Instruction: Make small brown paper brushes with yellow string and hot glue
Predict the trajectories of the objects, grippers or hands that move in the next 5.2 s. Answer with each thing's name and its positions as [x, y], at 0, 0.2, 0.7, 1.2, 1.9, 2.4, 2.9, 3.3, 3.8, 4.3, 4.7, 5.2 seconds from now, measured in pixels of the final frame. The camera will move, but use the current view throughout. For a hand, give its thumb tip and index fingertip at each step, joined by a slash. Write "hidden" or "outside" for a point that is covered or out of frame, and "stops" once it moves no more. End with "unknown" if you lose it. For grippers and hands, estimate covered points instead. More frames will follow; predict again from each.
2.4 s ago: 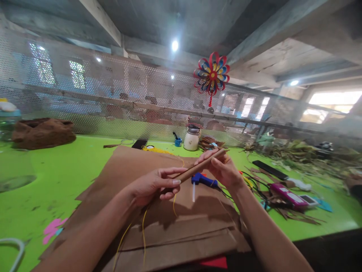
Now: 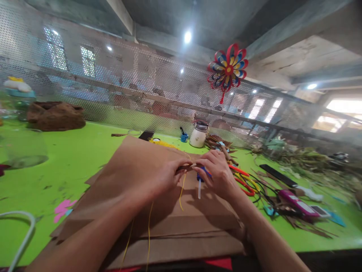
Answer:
folded brown paper brush: [186, 167] [185, 167] [186, 166] [186, 164] [185, 163] [185, 161] [184, 161] [180, 168] [177, 166] [181, 154] [186, 156] [175, 165]
yellow string: [150, 215] [151, 216] [149, 217] [150, 215] [149, 211] [149, 208] [148, 209] [149, 213] [155, 212] [150, 209] [182, 188] [156, 188]
left hand: [188, 171]/[194, 166] [188, 170]/[192, 166] [185, 169]/[190, 166] [183, 167]/[188, 163] [183, 166]/[187, 163] [181, 165]/[186, 161] [182, 164]/[186, 161] [180, 172]/[187, 168] [177, 170]/[183, 159] [179, 163]/[187, 158] [184, 160]/[187, 160] [174, 150]/[174, 153]
right hand: [197, 169]/[195, 166] [197, 168]/[196, 166] [213, 157]/[211, 149] [205, 161]/[203, 157] [227, 149]/[224, 144] [228, 149]/[222, 143] [227, 148]/[223, 143] [196, 172]/[191, 159] [200, 170]/[196, 169] [197, 169]/[196, 168] [188, 169]/[186, 172] [181, 182]/[177, 193]

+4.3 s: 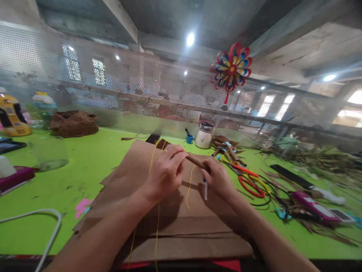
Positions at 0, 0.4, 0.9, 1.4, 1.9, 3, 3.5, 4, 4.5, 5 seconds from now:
folded brown paper brush: [186, 156] [191, 157] [180, 166] [176, 168] [170, 164] [172, 167] [173, 157] [173, 152] [169, 150] [172, 151]
yellow string: [158, 208] [188, 188] [163, 188] [192, 169] [158, 197] [163, 192] [170, 187] [176, 140] [140, 176] [164, 184]
left hand: [184, 164]/[192, 160] [189, 161]/[192, 161] [179, 152]/[179, 155] [178, 153]/[179, 157] [172, 150]/[175, 152] [175, 153]/[179, 152] [180, 152]/[179, 157] [180, 155]/[180, 158] [175, 153]/[174, 158] [176, 154]/[178, 157]
right hand: [202, 169]/[202, 169] [193, 170]/[192, 172] [186, 182]/[183, 193] [179, 182]/[177, 196] [174, 177]/[167, 185] [169, 188]/[166, 194] [197, 135]/[197, 140] [202, 110]/[203, 113] [99, 257]/[97, 251] [200, 118]/[196, 115]

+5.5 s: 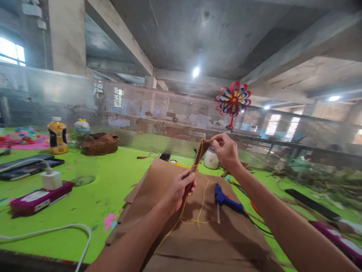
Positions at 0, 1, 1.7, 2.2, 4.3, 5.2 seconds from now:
folded brown paper brush: [193, 172] [181, 178] [185, 171] [185, 172] [181, 171] [181, 176]
yellow string: [195, 170] [184, 192] [183, 202] [201, 151] [178, 168] [181, 209]
left hand: [196, 175]/[198, 176] [184, 171]/[185, 171] [185, 169]/[190, 168] [187, 169]/[190, 172] unknown
right hand: [215, 142]/[213, 141] [248, 135]/[245, 135] [217, 154]/[213, 154] [198, 154]/[197, 159] [180, 197]/[173, 193] [187, 210]/[192, 215]

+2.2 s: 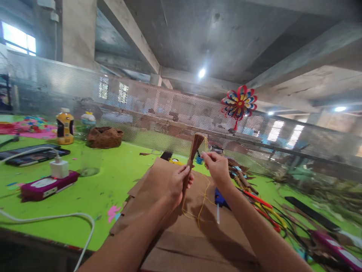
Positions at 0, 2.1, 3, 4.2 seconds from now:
folded brown paper brush: [188, 170] [186, 168] [184, 174] [182, 176]
yellow string: [206, 151] [182, 166] [183, 206] [187, 200]
right hand: [202, 154]/[201, 159] [183, 194]/[176, 190] [189, 207]/[194, 212] [187, 188]/[184, 200]

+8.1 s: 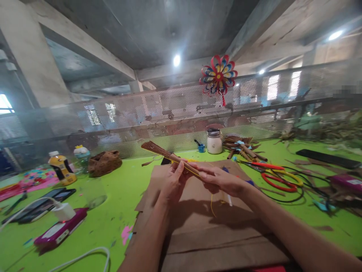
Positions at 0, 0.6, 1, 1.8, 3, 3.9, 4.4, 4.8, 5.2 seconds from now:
folded brown paper brush: [178, 161] [172, 162] [175, 163] [180, 180] [179, 193] [175, 194] stops
yellow string: [193, 173] [212, 190] [212, 191] [213, 198] [213, 199] [214, 186] [213, 198] [211, 202] [214, 172]
left hand: [185, 164]/[187, 162] [178, 162]/[180, 160] [180, 162]/[182, 159] [193, 178]/[193, 171] unknown
right hand: [200, 176]/[190, 169] [201, 175]/[199, 180] [202, 172]/[203, 181] [206, 177]/[208, 184] [207, 187]/[209, 191] [216, 162]/[216, 165] [202, 182]/[202, 188] [198, 187]/[194, 182] [197, 193]/[198, 190]

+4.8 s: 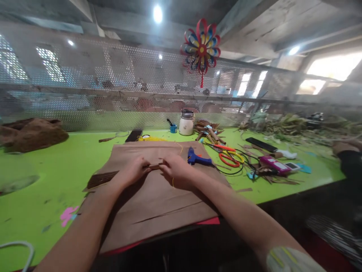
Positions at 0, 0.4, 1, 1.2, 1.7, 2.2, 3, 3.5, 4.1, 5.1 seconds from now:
folded brown paper brush: [135, 172] [135, 172] [133, 174] [133, 175] [133, 176] [135, 175] [136, 173] [136, 173] [131, 177] [135, 191]
yellow string: [173, 180] [180, 153] [181, 153] [181, 154] [181, 155] [179, 166] [179, 165] [179, 165] [179, 165] [180, 163]
large brown paper sheets: [156, 190] [156, 190] [156, 190] [156, 190] [156, 190] [156, 190] [160, 185] [161, 185] [158, 175] [152, 166]
left hand: [152, 168]/[150, 170] [150, 169]/[151, 170] [153, 171]/[151, 171] [152, 174]/[152, 170] [149, 171]/[150, 172] [151, 171]/[153, 169] [153, 170]/[153, 170] [154, 169]/[154, 167] [182, 224]/[183, 194] [169, 191]/[161, 199]
right hand: [161, 167]/[158, 162] [159, 173]/[161, 170] [160, 174]/[161, 171] [160, 174]/[161, 172] [161, 174]/[160, 171] [186, 155]/[190, 160] [210, 195]/[204, 197] [226, 214]/[211, 209] [211, 186]/[210, 191] [240, 220]/[231, 209]

